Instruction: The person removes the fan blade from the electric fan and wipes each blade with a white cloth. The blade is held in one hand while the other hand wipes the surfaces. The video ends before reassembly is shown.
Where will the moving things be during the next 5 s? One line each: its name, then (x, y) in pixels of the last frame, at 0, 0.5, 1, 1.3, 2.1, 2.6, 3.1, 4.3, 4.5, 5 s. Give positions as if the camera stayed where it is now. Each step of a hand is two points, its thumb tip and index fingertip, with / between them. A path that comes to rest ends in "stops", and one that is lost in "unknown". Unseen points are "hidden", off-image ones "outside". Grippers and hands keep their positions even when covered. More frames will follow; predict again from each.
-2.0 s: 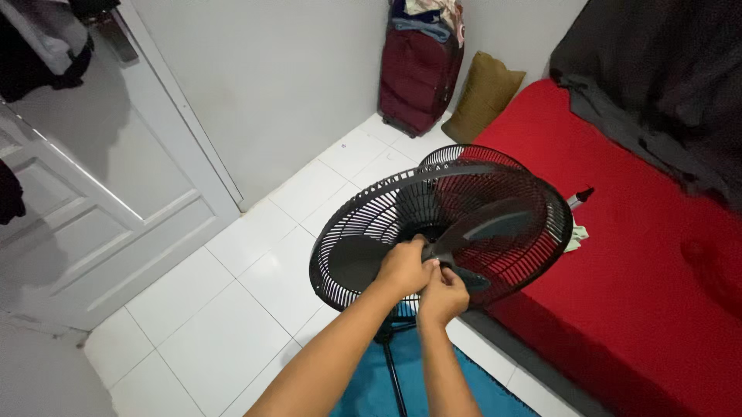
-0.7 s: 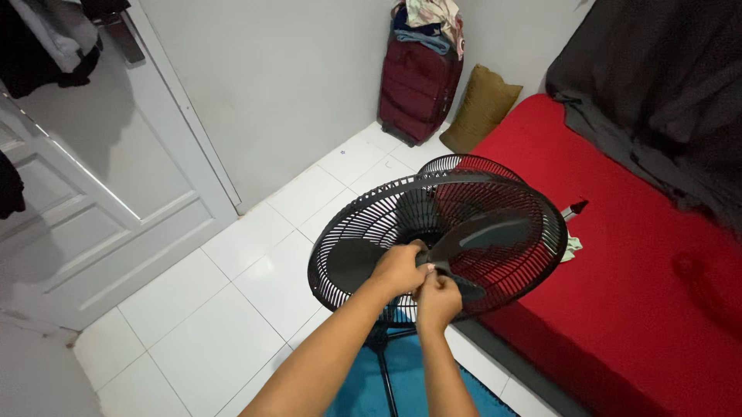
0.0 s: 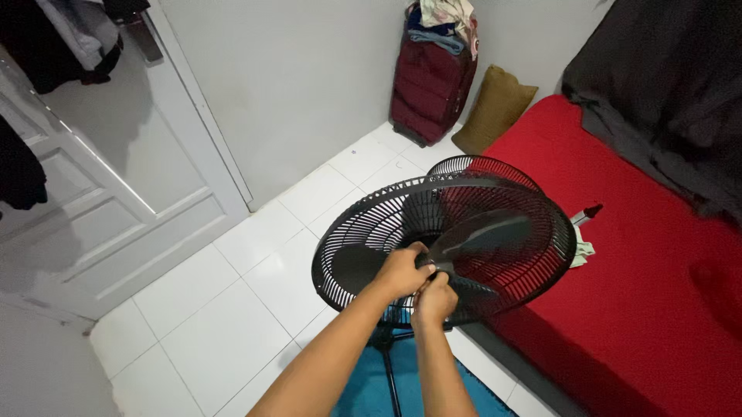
right hand: (441, 271)/(425, 285) (429, 281)/(442, 278) (436, 272)/(437, 278) (429, 282)/(440, 282) (433, 291)/(447, 283) (440, 279)/(427, 290) (437, 274)/(436, 286) (433, 281)/(452, 285) (441, 277)/(449, 281) (434, 279)/(443, 282)

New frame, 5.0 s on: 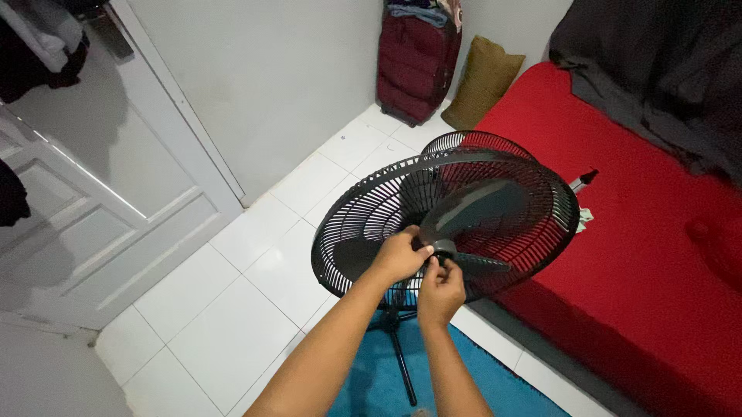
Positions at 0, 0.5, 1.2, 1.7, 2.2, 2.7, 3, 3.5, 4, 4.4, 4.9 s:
gray three-blade fan propeller: (438, 246) (442, 246) (440, 245) (441, 245) (440, 251) (433, 247) (432, 247) (429, 250) (433, 248) (426, 259) (427, 273)
small black round cap nut: (443, 259) (444, 260) (443, 261) (443, 260) (443, 265) (436, 261) (434, 260) (428, 264) (434, 262) (453, 275) (484, 283)
left hand: (431, 249)/(424, 233) (435, 250)/(422, 227) (432, 250)/(421, 230) (432, 249)/(422, 229) (431, 256)/(423, 239) (425, 252)/(420, 234) (422, 252)/(412, 234) (420, 255)/(412, 238) (421, 252)/(414, 242) (428, 269)/(410, 252) (419, 276)/(409, 264)
right hand: (434, 260)/(443, 262) (432, 264)/(449, 259) (430, 262)/(450, 262) (430, 264)/(446, 262) (430, 263)/(449, 266) (434, 256)/(422, 269) (429, 257)/(423, 266) (439, 261)/(415, 265) (438, 260)/(424, 262) (457, 277)/(450, 277) (487, 287)/(479, 289)

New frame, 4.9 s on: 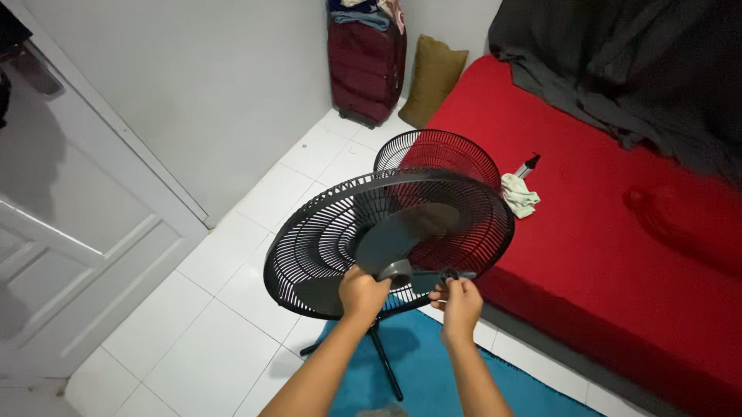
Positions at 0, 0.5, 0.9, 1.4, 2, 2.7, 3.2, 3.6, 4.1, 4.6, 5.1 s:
gray three-blade fan propeller: (394, 273) (432, 268) (470, 242) (457, 207) (433, 218) (447, 199) (467, 193) (461, 197) (466, 195) (487, 188) (446, 173)
small black round cap nut: (449, 276) (506, 256) (562, 227) (565, 214) (546, 201) (537, 208) hidden hidden hidden hidden hidden
small spray bottle with black nozzle: (526, 168) (526, 168) (526, 168) (526, 168) (526, 168) (526, 168) (555, 148) (579, 142) (583, 132) (575, 128) (564, 165)
left hand: (386, 277)/(376, 267) (428, 269)/(415, 261) (470, 235)/(451, 240) (452, 202)/(447, 211) (430, 218)/(437, 221) (452, 199)/(449, 207) (473, 194)/(464, 197) (466, 199)/(459, 202) (471, 196)/(464, 201) (493, 189)/(478, 197) (453, 178)/(455, 183)
right hand: (451, 279)/(445, 282) (507, 261)/(500, 259) (559, 232)/(554, 234) (560, 222)/(555, 221) (542, 208)/(536, 208) (535, 216)/(533, 216) (517, 179)/(531, 163) (535, 170)/(542, 151) (533, 165)/(533, 139) (526, 161)/(524, 134) (536, 191)/(526, 170)

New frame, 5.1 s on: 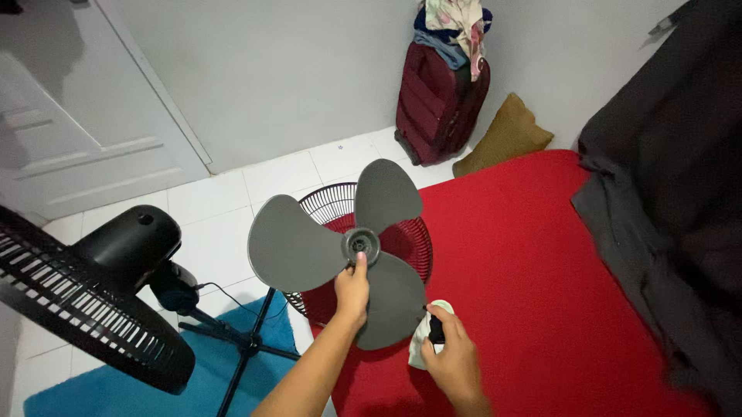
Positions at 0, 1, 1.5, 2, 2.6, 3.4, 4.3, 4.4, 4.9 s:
gray three-blade fan propeller: (361, 246) (366, 285) (364, 288) (366, 294) (362, 296) (391, 273) (419, 260) (422, 258) (430, 232)
small spray bottle with black nozzle: (437, 334) (464, 278) (466, 280) (471, 275) stops
white cloth: (422, 342) (422, 342) (422, 342) (452, 333) (427, 254) (464, 253) (470, 241) (493, 236) (482, 209)
left hand: (360, 256)/(370, 263) (367, 295)/(372, 295) (365, 297)/(365, 292) (368, 303)/(370, 306) (361, 311)/(363, 307) (388, 278)/(395, 271) (417, 267)/(426, 265) (419, 265)/(427, 266) (428, 238)/(437, 225)
right hand: (424, 338)/(432, 304) (459, 296)/(467, 283) (459, 299)/(477, 282) (446, 337)/(463, 312) (428, 273)/(449, 228) (465, 263)/(460, 225) (479, 241)/(462, 207) (506, 224)/(498, 184) (482, 216)/(464, 185)

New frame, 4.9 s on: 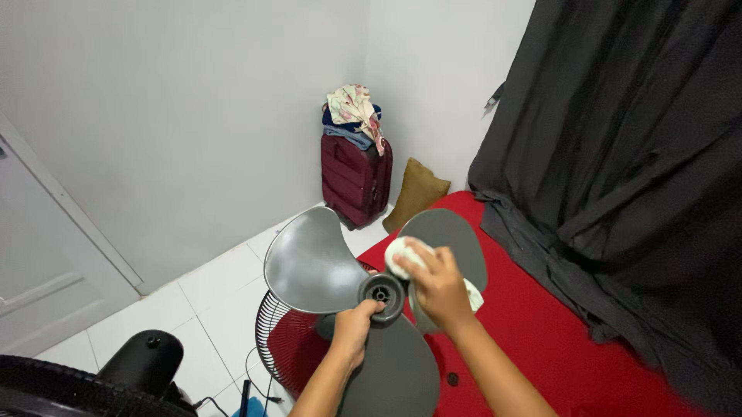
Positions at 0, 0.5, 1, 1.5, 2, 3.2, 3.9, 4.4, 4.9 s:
gray three-blade fan propeller: (380, 297) (368, 291) (364, 295) (369, 306) (384, 301) (385, 295) (376, 286) (382, 296) (385, 301)
white cloth: (417, 269) (404, 268) (435, 289) (453, 297) (414, 266) (447, 281) (450, 296) (454, 272) (418, 269)
left hand: (380, 302)/(384, 289) (365, 299)/(363, 276) (362, 303)/(359, 279) (365, 314)/(366, 291) (378, 307)/(378, 284) (383, 304)/(381, 278) (376, 295)/(372, 270) (381, 305)/(381, 278) (383, 309)/(384, 282)
right hand: (416, 272)/(396, 253) (410, 283)/(394, 255) (447, 281)/(436, 253) (464, 286)/(450, 259) (414, 278)/(396, 258) (462, 257)/(474, 232) (465, 281)/(453, 253) (467, 261)/(454, 232) (431, 281)/(411, 257)

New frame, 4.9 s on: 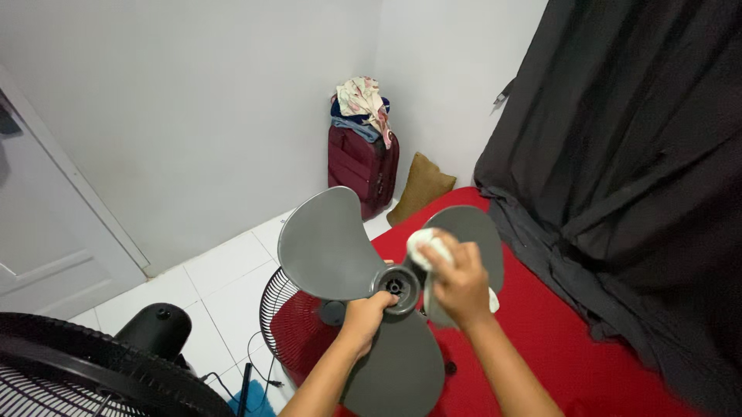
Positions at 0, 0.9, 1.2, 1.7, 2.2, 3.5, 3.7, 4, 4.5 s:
gray three-blade fan propeller: (394, 288) (399, 303) (388, 294) (386, 296) (384, 314) (388, 310) (384, 308) stops
white cloth: (431, 257) (462, 278) (457, 314) (512, 254) (474, 354) (451, 273) (427, 270) (435, 281) (408, 279)
left hand: (393, 296)/(394, 270) (396, 308)/(397, 281) (385, 302)/(383, 284) (380, 298)/(381, 288) (383, 309)/(382, 283) (390, 321)/(377, 279) (386, 321)/(379, 283) stops
right hand: (441, 270)/(422, 246) (474, 259)/(482, 236) (466, 294)/(472, 273) (529, 250)/(526, 216) (437, 349)/(416, 320) (455, 262)/(466, 231) (431, 285)/(421, 251) (445, 270)/(436, 242) (423, 297)/(406, 265)

